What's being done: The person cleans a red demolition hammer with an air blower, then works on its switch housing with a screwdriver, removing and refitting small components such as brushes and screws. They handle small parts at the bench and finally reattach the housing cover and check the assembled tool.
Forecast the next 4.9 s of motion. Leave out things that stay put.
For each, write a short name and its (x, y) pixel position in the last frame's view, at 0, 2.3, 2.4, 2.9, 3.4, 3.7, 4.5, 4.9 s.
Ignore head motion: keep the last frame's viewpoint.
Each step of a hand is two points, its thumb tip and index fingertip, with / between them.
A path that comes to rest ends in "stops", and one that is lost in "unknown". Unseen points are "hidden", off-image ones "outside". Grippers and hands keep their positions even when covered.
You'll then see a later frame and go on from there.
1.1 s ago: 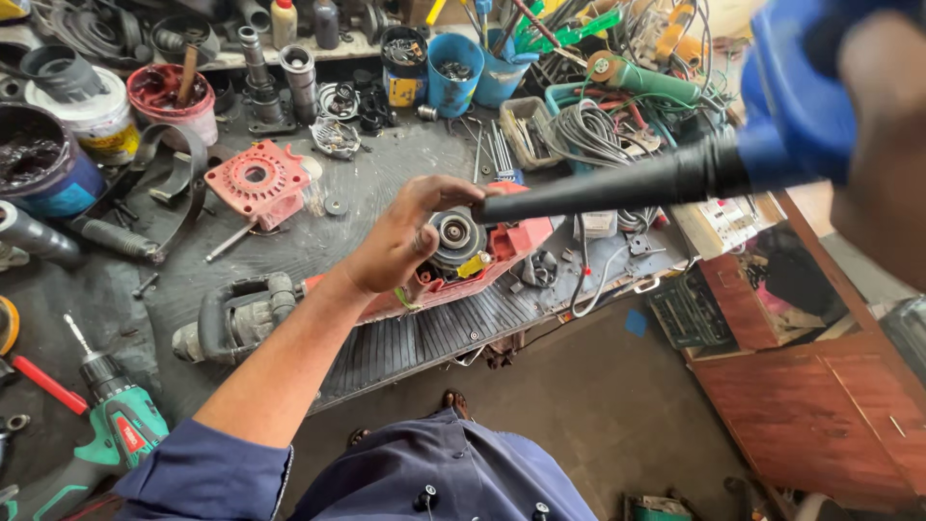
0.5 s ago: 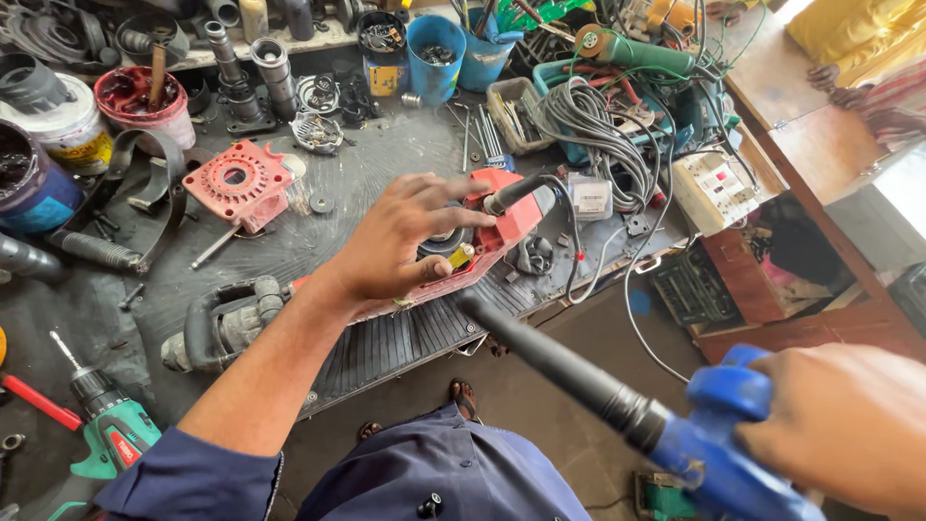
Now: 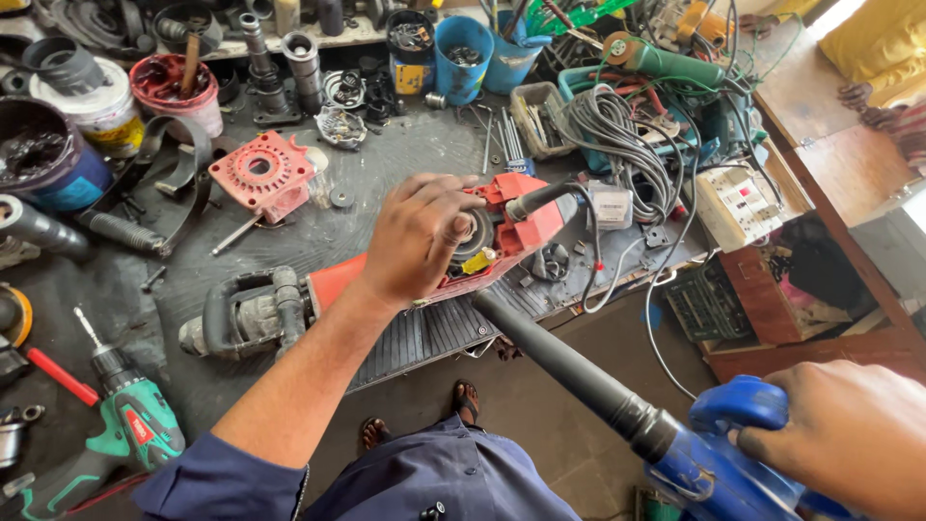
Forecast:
blue air blower with black nozzle: (692, 457) (843, 132) (842, 133) hidden hidden hidden (753, 168) (753, 168)
left hand: (469, 222)/(477, 204) (546, 161)/(509, 156) (548, 162)/(509, 159) (524, 185)/(510, 174) (445, 331)/(445, 334) (249, 404)/(240, 398) outside (236, 326)/(230, 313)
right hand: (741, 446)/(749, 422) (842, 100)/(848, 108) (840, 102)/(847, 108) (767, 148)/(784, 137) (636, 286)/(652, 264) (494, 370)/(501, 353) (504, 310)/(506, 289) (483, 301)/(492, 281)

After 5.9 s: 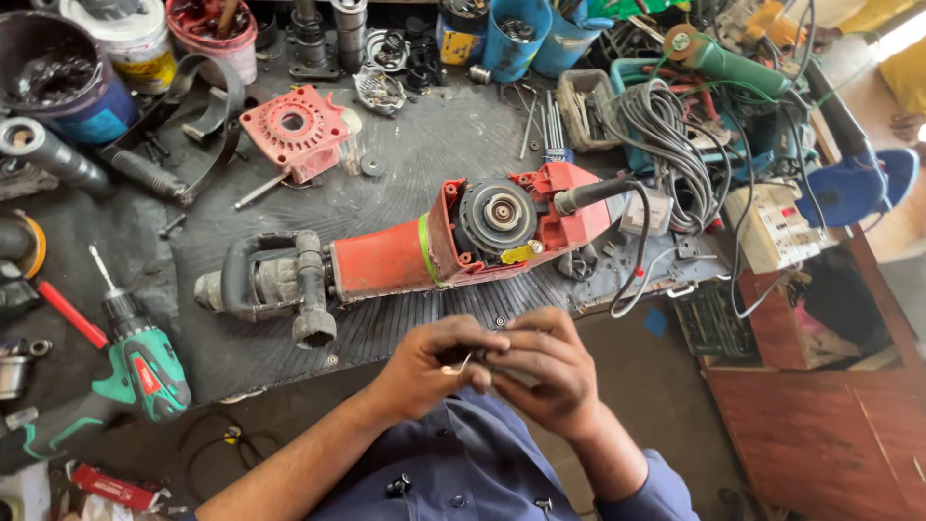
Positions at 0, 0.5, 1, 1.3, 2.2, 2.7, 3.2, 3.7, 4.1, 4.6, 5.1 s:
yellow-handled screwdriver: (517, 253) (517, 253) (527, 167) (532, 162) (515, 146) (514, 142) (513, 146) (514, 140) (514, 136) (516, 160) (541, 230)
small carbon brush with copper lead: (475, 362) (505, 272) (540, 206) (547, 212) (551, 197) (558, 186) (560, 182) (547, 182) (548, 181) (561, 198) (591, 293)
left hand: (487, 374)/(502, 342) (519, 276)/(513, 254) (542, 226)/(542, 213) (560, 234)/(553, 214) (555, 210)/(552, 201) (563, 189)/(559, 186) (558, 189)/(553, 187) (549, 188)/(538, 194) (551, 186)/(540, 190) (564, 197)/(555, 203) (595, 292)/(581, 291)
right hand: (487, 372)/(498, 349) (548, 230)/(545, 199) (559, 182)/(560, 137) (566, 190)/(563, 152) (550, 172)/(557, 148) (549, 170)/(563, 141) (551, 167)/(569, 138) (549, 169)/(565, 138) (547, 165)/(560, 137) (554, 184)/(572, 156) (572, 240)/(569, 207)

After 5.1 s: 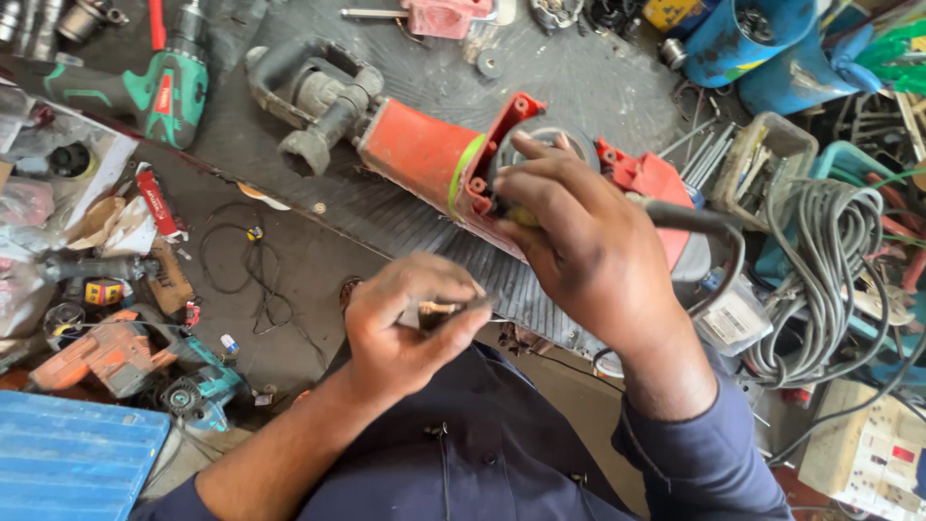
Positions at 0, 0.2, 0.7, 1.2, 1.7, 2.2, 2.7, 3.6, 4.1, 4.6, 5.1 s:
yellow-handled screwdriver: (524, 217) (541, 228) (555, 233) (555, 233) (555, 233) (555, 233) (555, 233) (555, 233) (555, 233) (555, 233) hidden
small carbon brush with copper lead: (475, 305) (463, 334) (495, 354) (516, 368) (413, 324) (56, 238) outside outside outside outside outside
left hand: (483, 309)/(462, 292) (462, 349)/(447, 323) (493, 371)/(475, 352) (512, 385)/(502, 371) (374, 361)/(354, 304) (0, 256)/(0, 230) outside outside outside outside outside
right hand: (504, 228)/(510, 171) (498, 245)/(505, 178) (545, 371)/(563, 340) (529, 391)/(520, 347) (426, 350)/(430, 313) (69, 268)/(90, 223) outside outside outside outside outside

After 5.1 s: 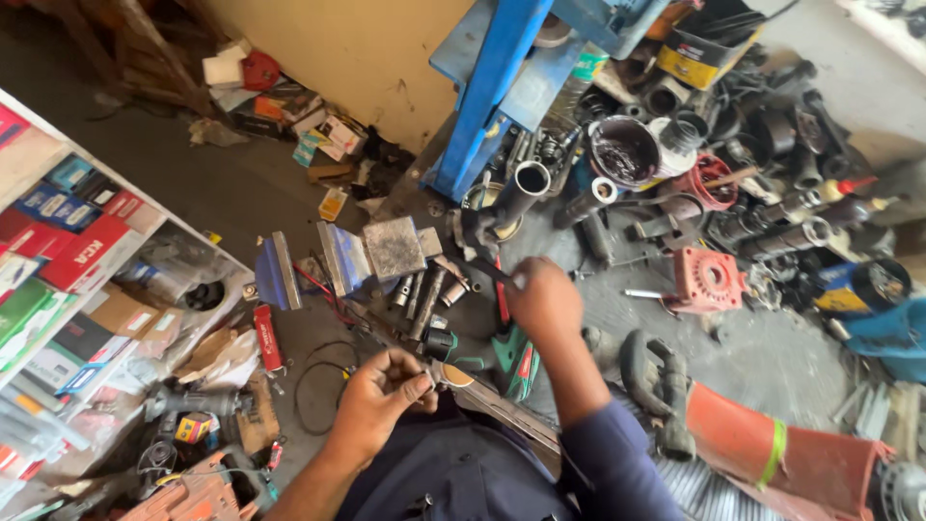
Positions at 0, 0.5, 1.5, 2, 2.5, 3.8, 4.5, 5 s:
small carbon brush with copper lead: (433, 376) (358, 282) (401, 227) (404, 229) (408, 212) (403, 229) (407, 224) (410, 206)
grey strip of sandpaper: (488, 271) (508, 241) (405, 225) (405, 216) (405, 212) (405, 212) (403, 214) (406, 219)
left hand: (430, 372)/(425, 367) (369, 289)/(362, 272) (388, 249)/(393, 236) (398, 249)/(404, 234) (403, 236)/(407, 220) stops
right hand: (502, 278)/(513, 271) (530, 287)/(530, 272) (409, 260)/(411, 218) (413, 258)/(415, 219) (415, 253)/(415, 210) stops

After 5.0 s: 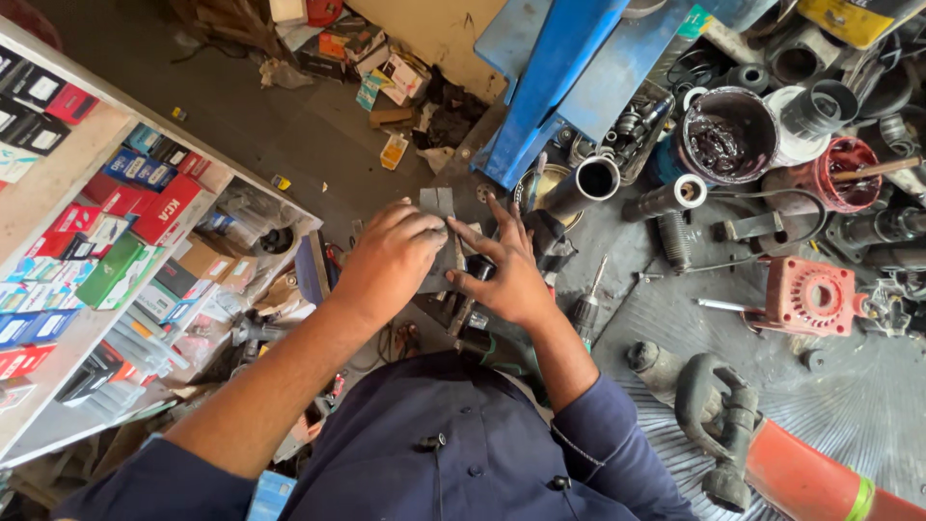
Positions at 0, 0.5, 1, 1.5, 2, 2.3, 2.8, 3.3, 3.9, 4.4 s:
small carbon brush with copper lead: (440, 230) (439, 264) (432, 274) (439, 250) (440, 247) (441, 247) (442, 245) (441, 243) hidden hidden
left hand: (434, 260)/(440, 247) (433, 265)/(441, 256) (431, 281)/(431, 270) (440, 279)/(451, 254) (439, 272)/(452, 250) (437, 271)/(448, 252) (438, 264)/(439, 248) (436, 267)/(440, 253) stops

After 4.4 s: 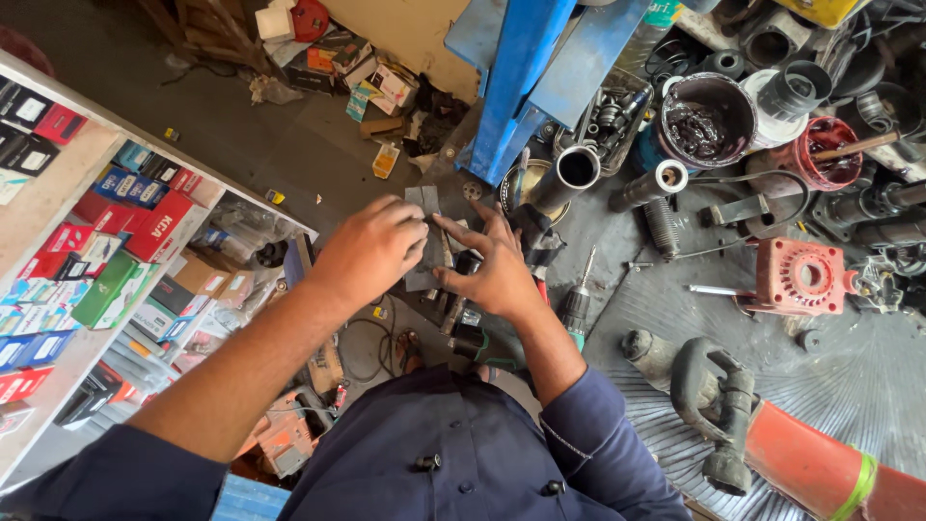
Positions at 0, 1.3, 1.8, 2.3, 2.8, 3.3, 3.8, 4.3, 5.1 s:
small carbon brush with copper lead: hidden hidden hidden hidden (428, 316) (531, 423) outside outside outside
left hand: (417, 257)/(417, 245) (419, 255)/(421, 241) (406, 260)/(407, 249) (401, 258)/(400, 248) (407, 328)/(416, 286) (522, 428)/(545, 378) outside outside outside
right hand: (437, 280)/(438, 217) (437, 283)/(436, 208) (432, 282)/(432, 206) (430, 284)/(431, 209) (453, 332)/(451, 279) (540, 432)/(555, 426) outside outside outside

